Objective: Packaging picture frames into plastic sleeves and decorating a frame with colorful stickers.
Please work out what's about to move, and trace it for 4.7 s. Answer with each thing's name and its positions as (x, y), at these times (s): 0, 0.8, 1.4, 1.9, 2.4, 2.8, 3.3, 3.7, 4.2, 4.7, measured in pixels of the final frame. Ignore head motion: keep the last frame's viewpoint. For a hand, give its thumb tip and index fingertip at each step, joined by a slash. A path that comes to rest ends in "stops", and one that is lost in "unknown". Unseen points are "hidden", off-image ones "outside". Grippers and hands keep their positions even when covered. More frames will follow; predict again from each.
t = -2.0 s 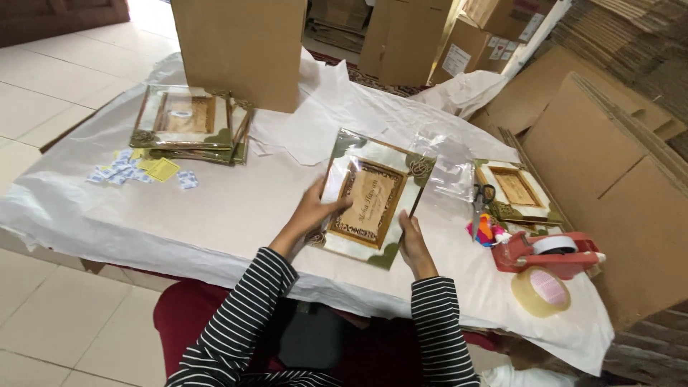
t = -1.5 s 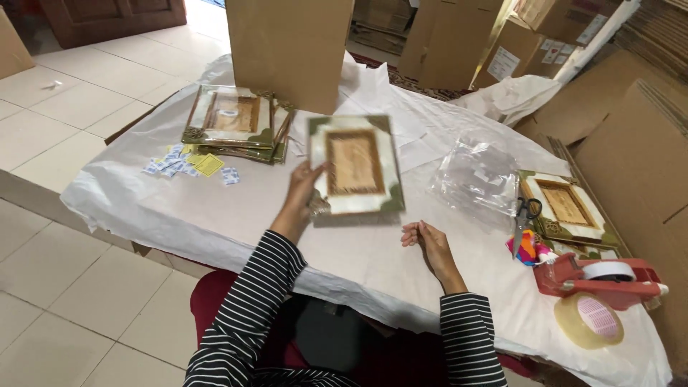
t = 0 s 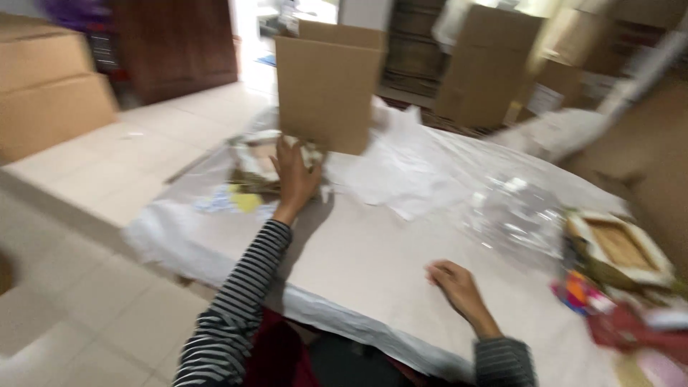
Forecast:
green and white picture frame in plastic sleeve: (271, 159) hidden hidden hidden (312, 146) stops
green and white picture frame: (619, 246) (592, 220) (617, 234) (654, 183) (454, 159) (399, 182) (393, 194) (395, 194) (406, 191) (411, 194)
black-handled scissors: (561, 239) (561, 239) (561, 239) (561, 239) (561, 239) (561, 239) (562, 257) (574, 247) (504, 217) (504, 231)
multicolored cloth: (581, 293) (581, 293) (581, 293) (581, 293) (581, 293) (581, 293) (581, 293) (581, 293) (581, 293) (593, 304)
left hand: (318, 160)/(304, 144) (378, 231)/(371, 217) (395, 229)/(389, 215) (395, 226)/(389, 211) (365, 175)/(378, 176) (361, 170)/(352, 169) (345, 168)/(347, 173) (344, 169)/(347, 175) (347, 168)/(346, 175) (349, 170)/(347, 178)
right hand: (429, 269)/(425, 270) (564, 228)/(608, 233) (611, 254)/(668, 271) (626, 213)/(678, 213) (472, 197)/(525, 188) (409, 226)/(446, 205) (551, 274)/(570, 271) (563, 263)/(573, 253) (501, 226)/(501, 224) (578, 285)/(592, 277)

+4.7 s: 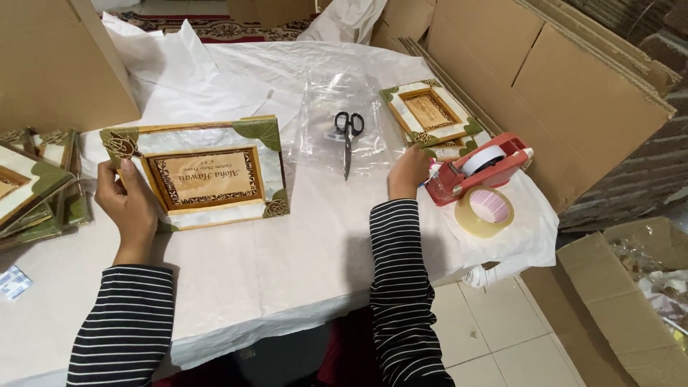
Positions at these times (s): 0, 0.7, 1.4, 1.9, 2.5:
green and white picture frame: (204, 177) (203, 181) (236, 180) (238, 181) (246, 184)
multicolored cloth: (430, 170) (249, 186) (225, 195) (225, 192) (222, 184)
left hand: (122, 161)/(130, 171) (115, 165)/(125, 169) (179, 183)/(167, 182) (178, 187)/(167, 183) (180, 193)/(176, 190)
right hand: (416, 159)/(422, 146) (270, 180)/(256, 170) (223, 254)/(205, 202) (219, 240)/(202, 199) (240, 180)/(223, 159)

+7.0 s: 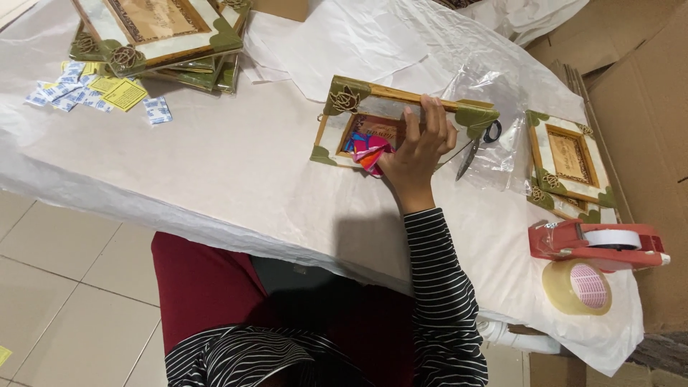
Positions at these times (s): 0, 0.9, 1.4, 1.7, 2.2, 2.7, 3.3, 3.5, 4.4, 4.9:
multicolored cloth: (371, 153) (371, 161) (382, 152) (379, 161) (383, 155) (388, 118) (390, 128) (369, 128) (375, 128) (378, 138)
right hand: (365, 130)/(404, 111) (391, 132)/(400, 114) (411, 127)/(405, 116) (411, 124)/(400, 107) (398, 132)/(393, 135) (354, 153)/(377, 107) (390, 145)/(384, 135) (351, 155)/(355, 133) (343, 161)/(347, 143) (357, 154)/(357, 150)

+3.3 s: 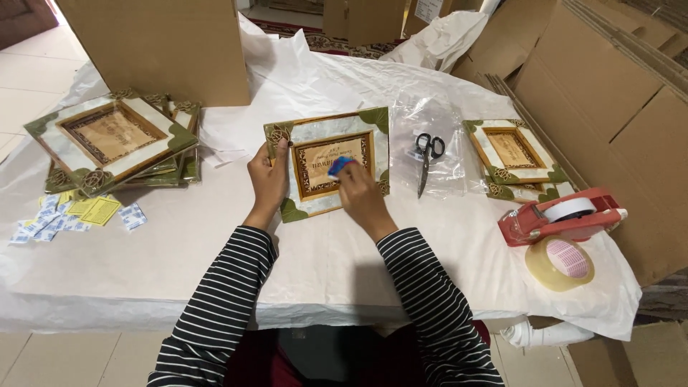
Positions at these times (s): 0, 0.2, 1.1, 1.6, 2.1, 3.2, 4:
multicolored cloth: (341, 168) (320, 173) (326, 172) (330, 179) (325, 161) (327, 180) (351, 149)
left hand: (283, 141)/(290, 151) (284, 140)/(292, 151) (305, 150)/(294, 146) (310, 157)/(291, 146) (307, 155)/(293, 148) (309, 158)/(290, 148) (303, 157)/(287, 146)
right hand: (345, 182)/(337, 176) (312, 201)/(309, 181) (307, 208)/(305, 192) (317, 199)/(316, 195) (306, 206)/(304, 170) (329, 192)/(324, 189) (349, 171)/(342, 155)

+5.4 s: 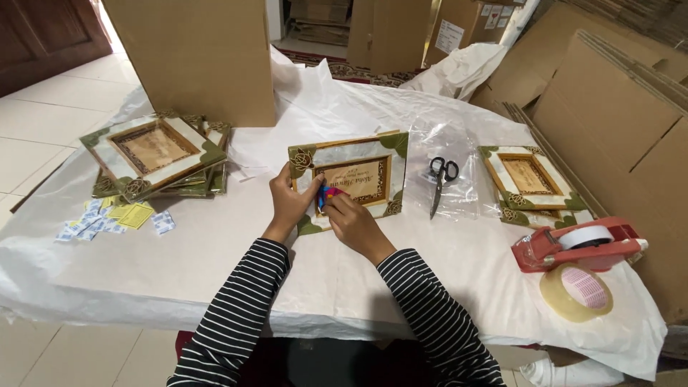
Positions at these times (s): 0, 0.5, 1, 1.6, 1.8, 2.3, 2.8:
multicolored cloth: (327, 195) (338, 196) (349, 190) (354, 177) (364, 175) (349, 198) (359, 187)
right hand: (329, 210)/(323, 211) (338, 209)/(337, 211) (347, 206)/(343, 201) (342, 198)/(347, 179) (354, 192)/(357, 177) (336, 214)/(342, 199) (359, 201)/(354, 197)

